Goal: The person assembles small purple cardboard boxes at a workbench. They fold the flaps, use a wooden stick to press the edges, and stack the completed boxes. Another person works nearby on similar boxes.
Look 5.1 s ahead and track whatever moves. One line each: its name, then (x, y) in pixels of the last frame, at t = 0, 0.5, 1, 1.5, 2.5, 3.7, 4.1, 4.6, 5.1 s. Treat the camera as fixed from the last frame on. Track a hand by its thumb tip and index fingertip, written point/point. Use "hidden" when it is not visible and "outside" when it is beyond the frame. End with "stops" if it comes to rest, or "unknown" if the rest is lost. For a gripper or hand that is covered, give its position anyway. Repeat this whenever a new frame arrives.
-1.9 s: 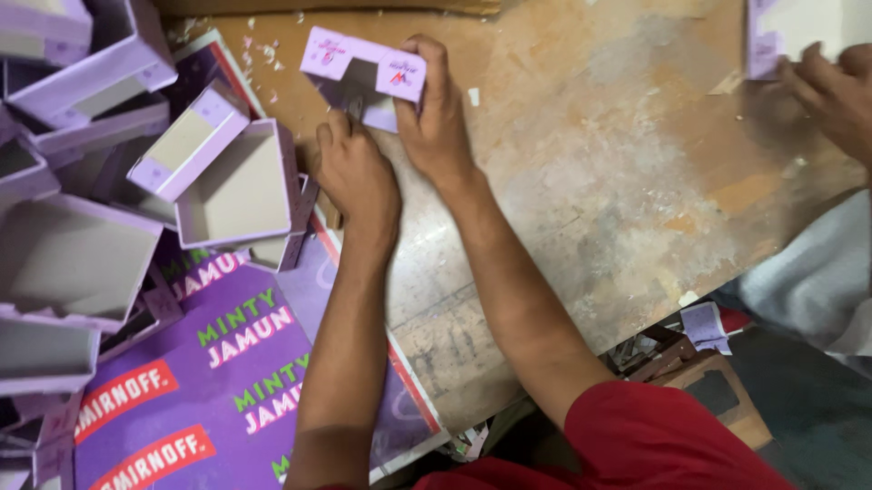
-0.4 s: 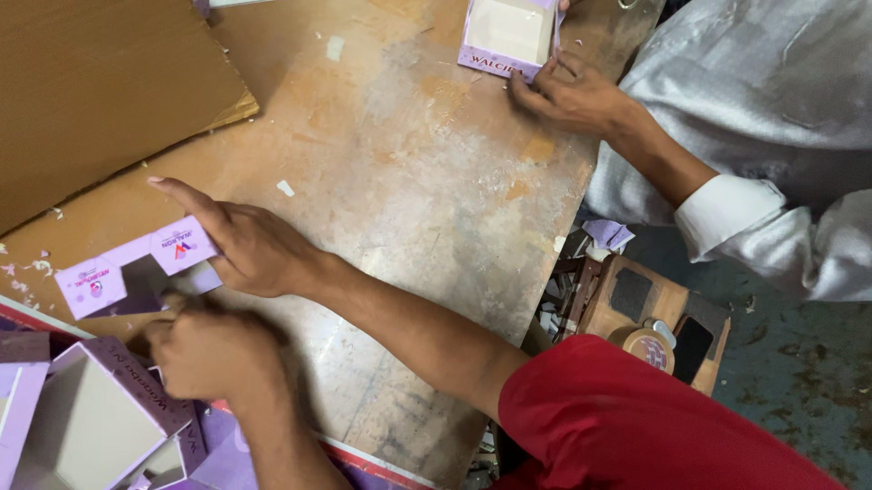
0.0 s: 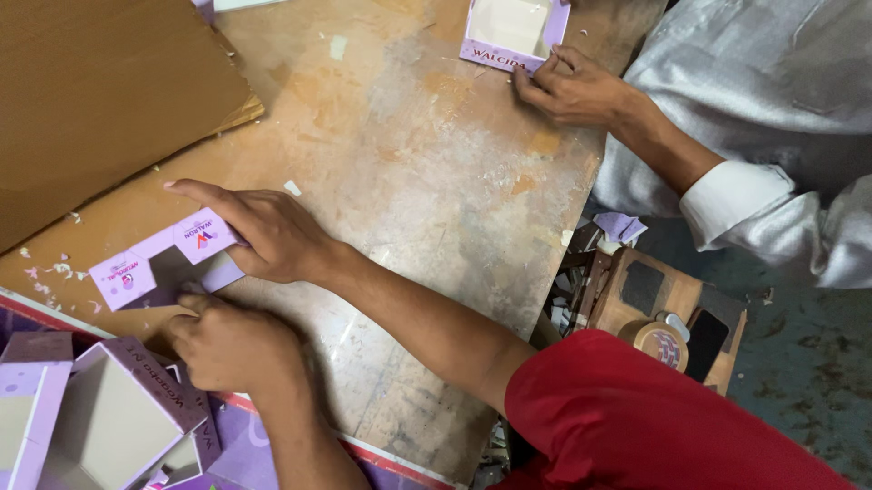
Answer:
small purple notched cardboard box: (169, 263) (181, 254) (194, 232) (220, 239) (176, 240) (180, 271) (182, 278) (156, 297) (140, 308)
flat wooden stick: (170, 320) (193, 303) (219, 285) (202, 316) (170, 332) (199, 313) (181, 316) (178, 359) (158, 366)
left hand: (204, 306)/(206, 318) (287, 277)/(284, 273) (211, 281)/(190, 273) (159, 323)/(138, 316) (128, 349)/(115, 341) (167, 314)/(151, 305) (166, 312)/(136, 305) (193, 309)/(166, 286) (163, 318)/(119, 294)
right hand: (237, 237)/(178, 182) (249, 232)/(185, 187) (243, 198)/(213, 159) (239, 190)/(224, 163) (228, 286)/(241, 266) (224, 251)/(196, 253) (233, 275)/(214, 275) (227, 287)/(220, 286) (212, 313)/(212, 308)

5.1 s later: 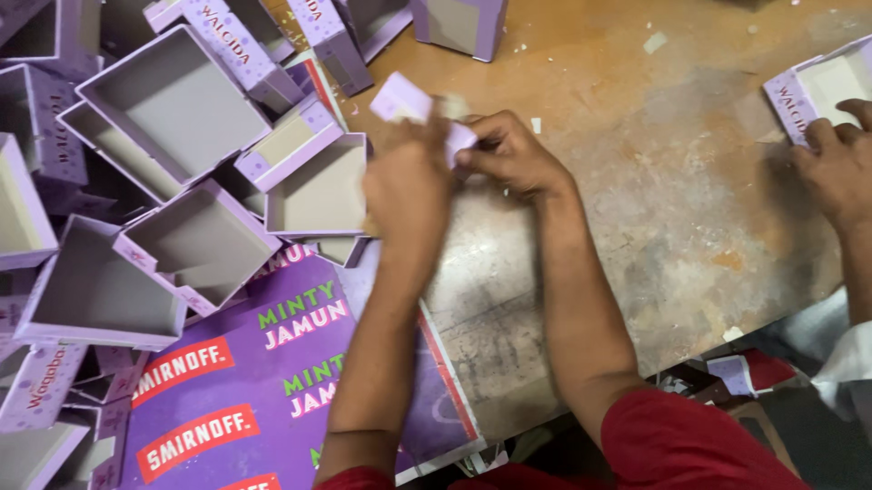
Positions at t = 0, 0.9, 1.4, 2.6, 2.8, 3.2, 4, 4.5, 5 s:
small purple notched cardboard box: (422, 120) (479, 130) (480, 97) (459, 114) (459, 108) (456, 105) (452, 100) (454, 95) (456, 93)
flat wooden stick: (409, 166) (414, 170) (420, 146) (394, 182) (397, 177) (427, 202) (408, 187) (419, 181) (399, 163)
left hand: (441, 137)/(437, 97) (456, 136)/(395, 112) (446, 126)/(416, 99) (428, 135)/(429, 128) (429, 137)/(430, 135) (464, 172)/(462, 172) (446, 163)/(446, 162) (469, 156)/(460, 156) (427, 129)/(424, 121)
right hand: (461, 162)/(453, 160) (521, 143)/(541, 129) (508, 142)/(505, 83) (481, 159)/(480, 111) (477, 156)/(477, 107) (477, 155)/(476, 104) (469, 152)/(467, 100) (473, 155)/(470, 97) (476, 153)/(469, 93)

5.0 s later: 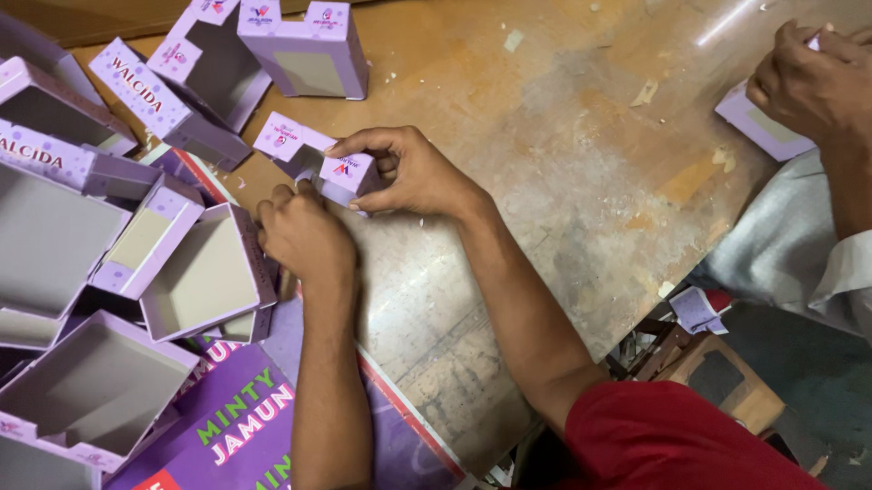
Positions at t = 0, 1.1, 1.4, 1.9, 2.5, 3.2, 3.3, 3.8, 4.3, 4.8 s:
small purple notched cardboard box: (316, 161) (366, 144) (364, 143) (359, 141) (361, 139) (358, 127) (360, 129) (384, 136) (14, 62) (14, 62)
flat wooden stick: (294, 238) (277, 235) (281, 235) (313, 242) (357, 241) (288, 241) (289, 236) (324, 244) (306, 244) (294, 223)
small purple notched cardboard box: (773, 116) (773, 116) (773, 116) (773, 116) (773, 116) (773, 116) (773, 116) (773, 116) (773, 116) (530, 113)
left hand: (310, 196)/(306, 188) (294, 199)/(276, 166) (296, 198)/(281, 163) (327, 206)/(316, 170) (368, 217)/(354, 179) (290, 196)/(266, 176) (294, 194)/(266, 172) (320, 185)/(299, 170) (313, 198)/(290, 182) (307, 180)/(282, 169)
right hand: (359, 210)/(329, 156) (385, 139)/(381, 119) (386, 140)/(382, 118) (386, 138)/(382, 117) (389, 138)/(383, 113) (407, 115)/(399, 110) (409, 111)/(399, 108) (369, 120)/(365, 128) (177, 145)/(178, 92) (579, 126)/(598, 109)

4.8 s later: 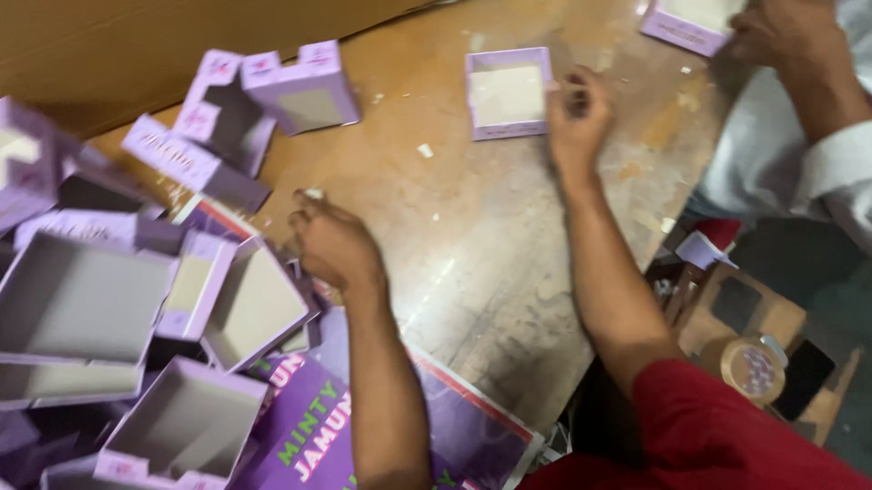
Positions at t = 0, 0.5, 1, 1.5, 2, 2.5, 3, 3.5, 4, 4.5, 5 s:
flat wooden stick: (320, 245) (328, 245) (328, 243) (345, 227) (335, 237) (336, 244) (338, 243) (381, 252) (373, 250) (327, 247) (345, 255)
small purple notched cardboard box: (510, 93) (439, 121) (424, 122) (418, 123) (372, 162) (363, 174) (366, 168) (360, 163) (350, 165) (350, 172) (359, 174)
left hand: (323, 202)/(298, 197) (326, 204)/(301, 194) (327, 200)/(315, 207) (360, 195)/(351, 176) (355, 199)/(351, 179) (353, 202)/(344, 181) (355, 204)/(348, 182) (401, 217)/(400, 212) (382, 208)/(382, 192) (335, 201)/(331, 194) (357, 220)/(358, 205)
right hand: (558, 92)/(571, 72) (516, 104)/(525, 105) (458, 111)/(452, 96) (452, 145)/(451, 99) (404, 181)/(402, 145) (392, 195)/(396, 156) (390, 191)/(395, 151) (386, 188)/(392, 151) stops

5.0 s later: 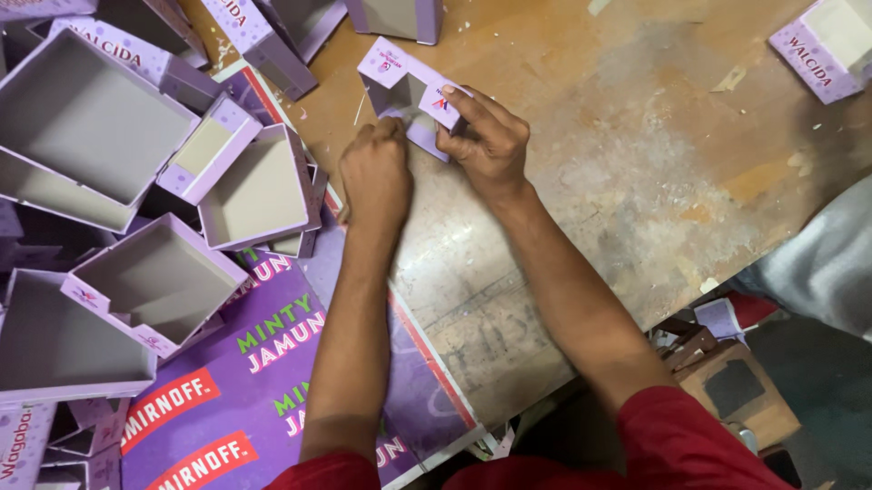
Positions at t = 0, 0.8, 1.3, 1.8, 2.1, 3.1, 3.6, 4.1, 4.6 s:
flat wooden stick: (368, 174) (385, 182) (410, 187) (351, 177) (351, 176) (394, 191) (417, 170) (339, 173) (357, 141)
small purple notched cardboard box: (411, 95) (409, 94) (409, 97) (421, 97) (431, 92) (414, 95) (414, 98) (419, 102) (434, 87)
left hand: (393, 144)/(400, 130) (404, 148)/(406, 134) (442, 155)/(437, 152) (363, 137)/(354, 139) (362, 134)/(353, 123) (407, 167)/(406, 123) (431, 156)/(420, 115) (354, 156)/(327, 106) (371, 129)/(350, 83)
right hand: (438, 122)/(448, 85) (429, 126)/(442, 87) (437, 130)/(446, 87) (453, 91)/(469, 60) (436, 133)/(459, 91) (431, 156)/(461, 87) (434, 152)/(466, 80) (438, 154)/(463, 110) (439, 121)/(456, 130)

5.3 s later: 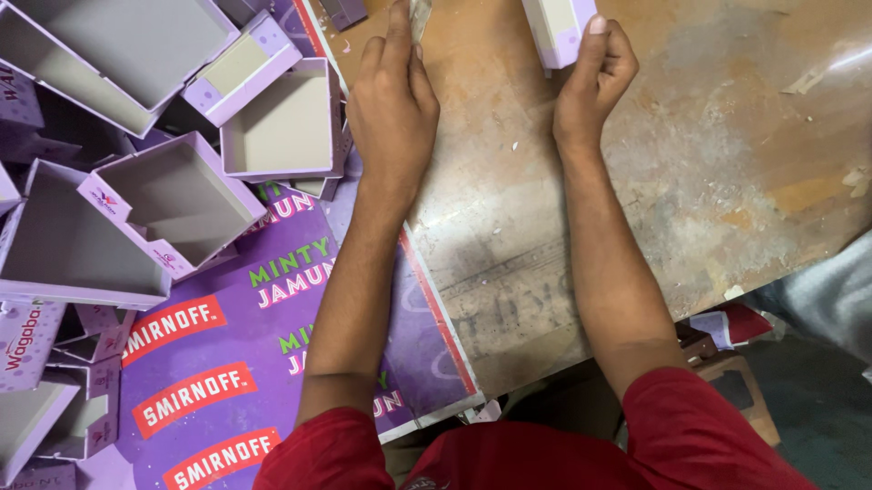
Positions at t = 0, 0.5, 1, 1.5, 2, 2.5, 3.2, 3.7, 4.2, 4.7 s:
flat wooden stick: (403, 61) (403, 57) (387, 68) (391, 90) (396, 107) (406, 87) (407, 105) stops
small purple notched cardboard box: (560, 24) (521, 34) (448, 63) (435, 70) (426, 68) (448, 94) (460, 71) (463, 66) stops
left hand: (410, 51)/outside (411, 52)/outside (396, 47)/(385, 1) (419, 59)/(413, 17) (429, 82)/(424, 45) (390, 73)/(367, 31) (404, 75)/(385, 44) (410, 68)/(393, 53) (413, 69)/(393, 55) (416, 68)/(396, 60)
right hand: (603, 25)/(581, 62) (582, 33)/(555, 64) (491, 81)/(467, 73) (472, 101)/(448, 94) (470, 103)/(449, 104) (511, 75)/(480, 70) (535, 53)/(500, 48) stops

